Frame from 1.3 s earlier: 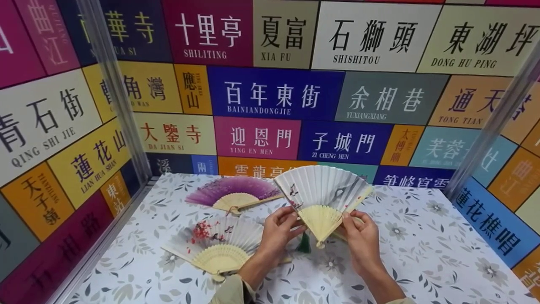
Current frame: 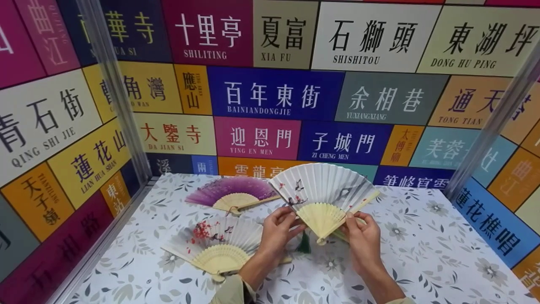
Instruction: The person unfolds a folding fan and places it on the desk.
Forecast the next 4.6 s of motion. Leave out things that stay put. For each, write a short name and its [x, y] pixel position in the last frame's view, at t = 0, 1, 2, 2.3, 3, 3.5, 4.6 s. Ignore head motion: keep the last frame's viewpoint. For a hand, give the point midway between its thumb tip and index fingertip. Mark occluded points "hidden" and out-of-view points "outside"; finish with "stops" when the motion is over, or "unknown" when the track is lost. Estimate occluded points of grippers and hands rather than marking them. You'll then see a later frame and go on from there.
white folding fan with red blossoms and green tassel: [324, 196] [321, 193] [324, 194] [324, 193] [321, 191] [318, 188] [313, 185]
left hand: [301, 208] [299, 205] [302, 205] [303, 205] [301, 206] [299, 202] [291, 199]

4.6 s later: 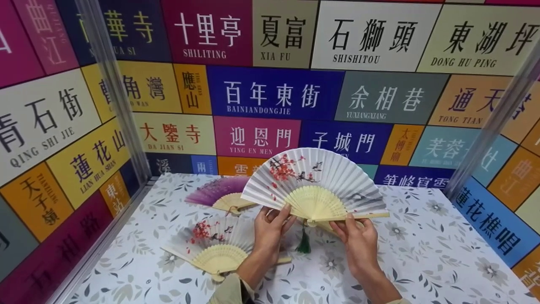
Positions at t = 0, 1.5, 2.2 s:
white folding fan with red blossoms and green tassel: [313, 184] [308, 184] [320, 218]
left hand: [291, 198] [303, 207] [306, 230]
right hand: [353, 209] [344, 213] [369, 208]

